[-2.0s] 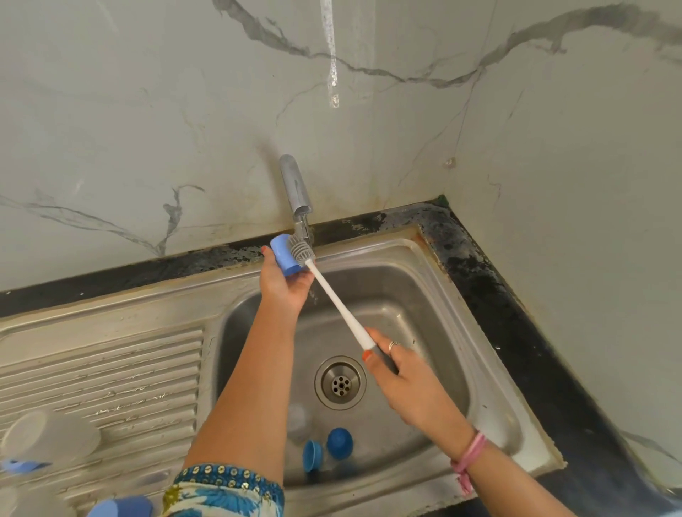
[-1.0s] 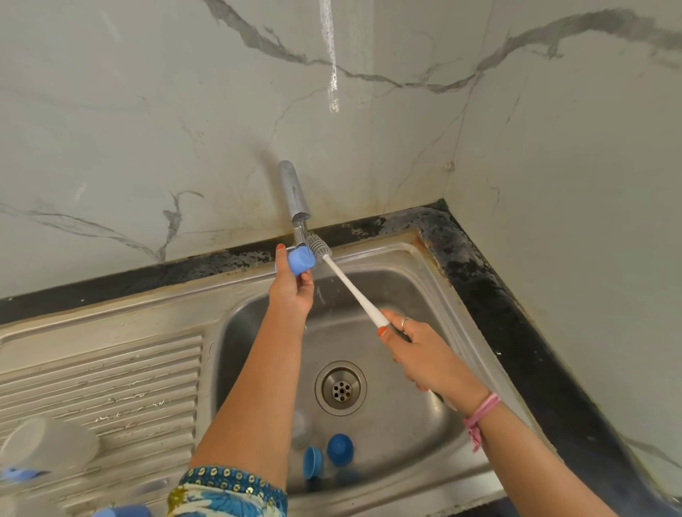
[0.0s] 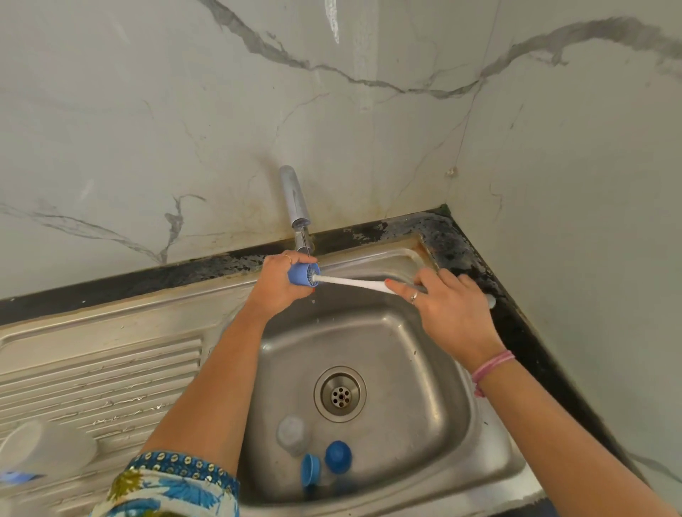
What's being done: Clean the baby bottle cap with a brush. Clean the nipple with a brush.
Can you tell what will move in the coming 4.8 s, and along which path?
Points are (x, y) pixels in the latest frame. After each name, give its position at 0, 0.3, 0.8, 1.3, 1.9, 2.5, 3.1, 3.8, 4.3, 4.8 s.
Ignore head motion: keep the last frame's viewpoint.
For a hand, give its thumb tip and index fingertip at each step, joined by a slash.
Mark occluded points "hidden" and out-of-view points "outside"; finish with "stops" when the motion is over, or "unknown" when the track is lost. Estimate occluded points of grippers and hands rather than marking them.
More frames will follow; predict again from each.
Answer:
white and gray bottle brush: (384, 287) (364, 317) (376, 312) (386, 298) (386, 304) (420, 310) (406, 306) (384, 344) (321, 366) (248, 400)
light blue bottle cap: (304, 275) (305, 260) (314, 263) (311, 272) (313, 277) (306, 285) (314, 270) (295, 329) (211, 362) (112, 455)
chrome tap handle: (287, 254) (287, 254) (287, 254) (287, 254) (287, 254) (287, 254) (296, 238) (301, 244) stops
left hand: (315, 292)/(315, 265) (314, 277)/(316, 251) (323, 280)/(325, 254) (320, 288)/(324, 262) (320, 295)/(325, 265) (321, 287)/(299, 272) (329, 279)/(298, 238) (305, 342)/(290, 309) (208, 378)/(206, 336) (107, 461)/(108, 435)
right hand: (425, 299)/(391, 282) (378, 329)/(360, 330) (394, 330)/(385, 314) (424, 325)/(403, 299) (427, 336)/(405, 306) (429, 328)/(424, 320) (414, 323)/(408, 315) (401, 360)/(393, 346) (337, 390)/(328, 385) (262, 428)/(256, 418)

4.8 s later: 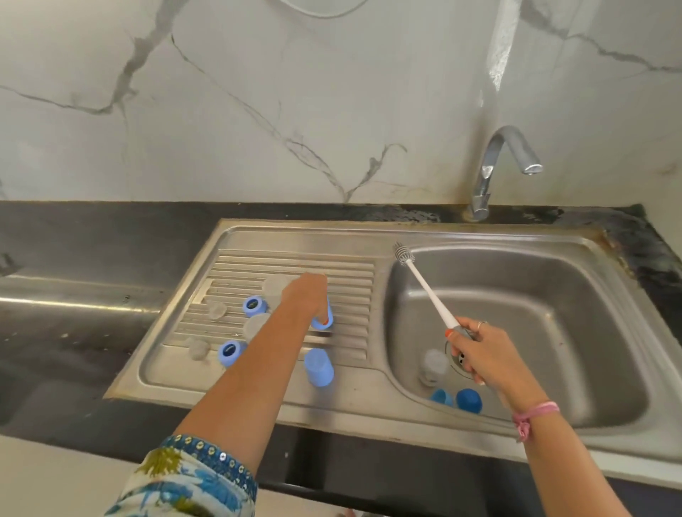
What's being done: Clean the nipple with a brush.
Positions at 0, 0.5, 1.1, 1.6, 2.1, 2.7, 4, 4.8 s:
white and gray bottle brush: (440, 307) (450, 312) (491, 316) (547, 342) (564, 341) (546, 340) (576, 292) (573, 297)
left hand: (319, 319)/(320, 303) (340, 329)/(327, 309) (349, 299)/(332, 287) (474, 329)/(470, 319) (466, 388)/(464, 372) (461, 395)/(457, 386) (494, 249)/(467, 231) (490, 232)/(483, 240)
right hand: (450, 331)/(443, 323) (460, 341)/(455, 331) (502, 346)/(500, 332) (564, 367)/(555, 354) (583, 360)/(573, 349) (564, 358)/(555, 345) (580, 315)/(584, 298) (597, 318)/(588, 300)

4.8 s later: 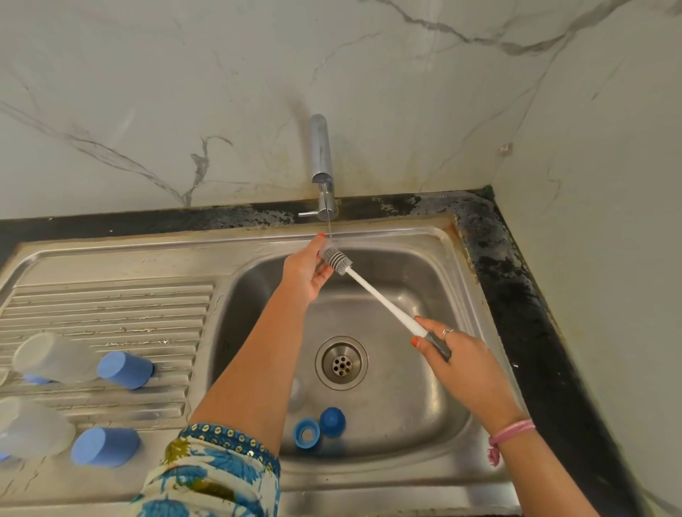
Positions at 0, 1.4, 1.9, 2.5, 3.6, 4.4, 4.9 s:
white and gray bottle brush: (397, 312) (388, 327) (375, 327) (375, 323) (411, 315) (378, 297) (377, 283)
clear bottle nipple: (325, 256) (334, 238) (320, 230) (322, 230) (327, 241) (315, 240) (326, 243)
left hand: (328, 238)/(327, 246) (335, 203)/(343, 216) (333, 217)/(329, 218) (330, 215)/(332, 219) (332, 242)/(332, 233) (325, 241)/(316, 232) (333, 240)/(327, 234)
right hand: (416, 337)/(414, 314) (394, 344)/(375, 352) (384, 340)/(361, 352) (384, 335)/(371, 352) (421, 337)/(414, 341) (387, 327)/(384, 290) (385, 305)/(386, 273)

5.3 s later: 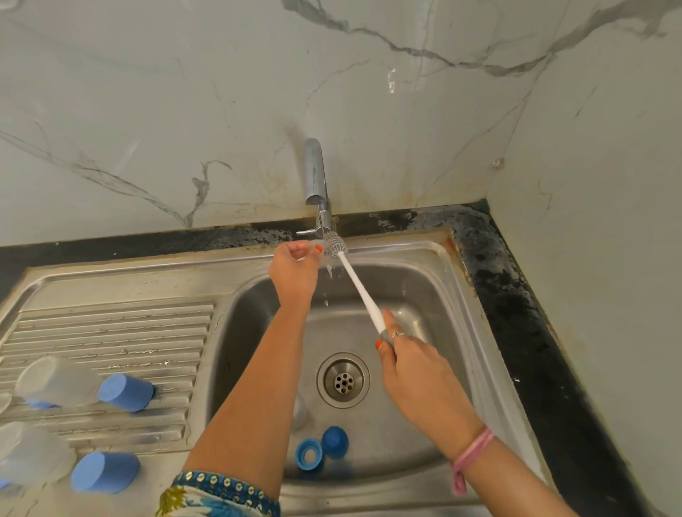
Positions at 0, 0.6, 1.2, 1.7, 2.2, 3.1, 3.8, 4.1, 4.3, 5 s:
white and gray bottle brush: (372, 308) (364, 316) (360, 330) (359, 326) (362, 322) (373, 302) (403, 308) (417, 313) (426, 311) (401, 295)
clear bottle nipple: (319, 248) (310, 238) (302, 243) (303, 251) (314, 257) (321, 242) (317, 245) (324, 254) (330, 251) (326, 238)
left hand: (318, 247)/(306, 244) (319, 246)/(317, 242) (310, 248)/(313, 245) (306, 245)/(307, 248) (299, 239)/(310, 255) (323, 246)/(315, 237) (329, 247)/(320, 235) (323, 265)/(308, 231) (329, 266)/(316, 231) (324, 225)/(332, 223)
right hand: (376, 334)/(382, 299) (366, 346)/(370, 304) (365, 360)/(370, 318) (363, 358)/(365, 319) (365, 355)/(369, 315) (377, 332)/(379, 297) (417, 333)/(409, 296) (432, 341)/(421, 305) (444, 340)/(429, 303) (420, 329)/(408, 286)

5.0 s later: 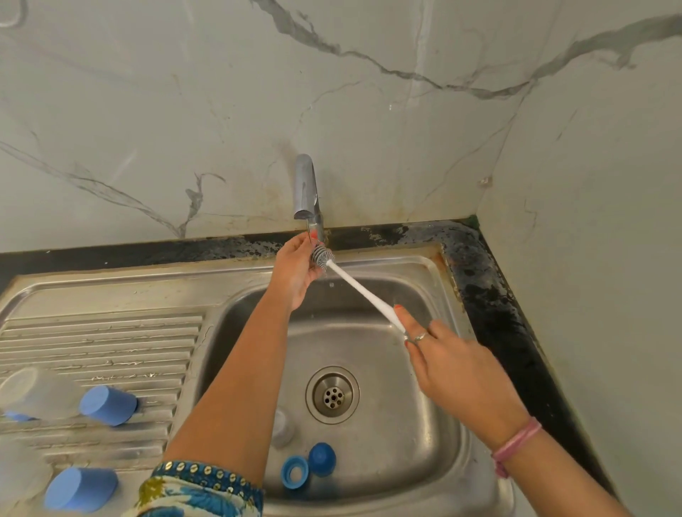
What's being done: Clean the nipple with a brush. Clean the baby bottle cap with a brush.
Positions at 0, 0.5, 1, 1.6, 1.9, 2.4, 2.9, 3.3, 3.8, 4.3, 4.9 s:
white and gray bottle brush: (387, 310) (374, 326) (374, 340) (385, 356) (384, 339) (369, 332) (313, 371) (220, 337) (141, 332) (180, 343) (321, 363)
clear bottle nipple: (315, 252) (318, 264) (320, 270) (322, 272) (323, 273) (324, 275) (277, 320) (195, 334) (101, 350) (14, 365) (14, 365)
left hand: (314, 239)/(321, 237) (314, 247)/(319, 244) (321, 251)/(325, 251) (317, 255)/(320, 249) (321, 257)/(331, 258) (317, 260)/(320, 253) (285, 317)/(279, 308) (89, 294)/(88, 272) (8, 353)/(1, 349) (20, 329)/(8, 332) (176, 315)/(186, 318)
right hand: (405, 345)/(395, 301) (390, 360)/(383, 324) (389, 368)/(383, 344) (400, 383)/(394, 353) (395, 366)/(391, 333) (379, 353)/(371, 343) (317, 398)/(319, 384) (214, 362)/(224, 345) (142, 351)/(145, 337) (178, 357)/(181, 345) (322, 387)/(324, 370)

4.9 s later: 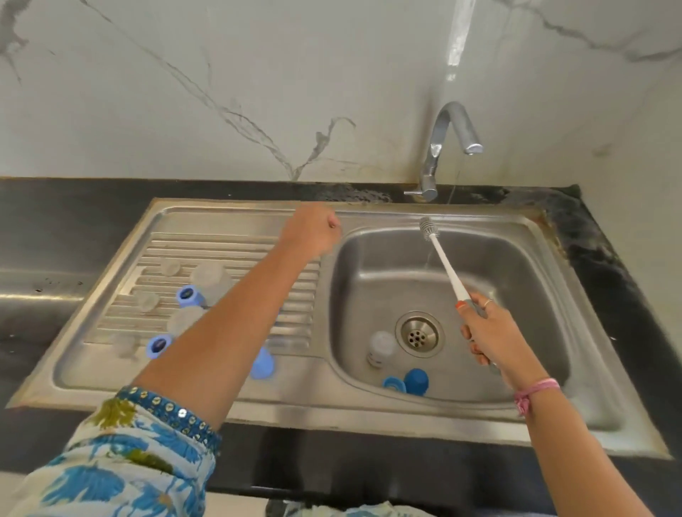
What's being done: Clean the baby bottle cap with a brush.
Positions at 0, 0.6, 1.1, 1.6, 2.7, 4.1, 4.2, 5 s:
white and gray bottle brush: (457, 285) (495, 320) (490, 307) (505, 288) (491, 268) (497, 270) (493, 272) (531, 265)
blue bottle screw ring: (393, 386) (392, 390) (402, 380) (422, 243) (430, 212) (440, 207) (443, 206) (413, 208)
left hand: (331, 231)/(335, 236) (408, 388)/(397, 388) (421, 379)/(407, 377) (424, 237)/(419, 232) (438, 181)/(441, 200) (444, 191)/(446, 203) (455, 183)/(452, 197) (428, 191)/(423, 204)
right hand: (460, 303)/(455, 293) (502, 331)/(494, 324) (497, 321)/(490, 314) (520, 307)/(509, 286) (502, 300)/(501, 272) (502, 300)/(501, 276) (500, 302)/(497, 278) (543, 303)/(540, 269)

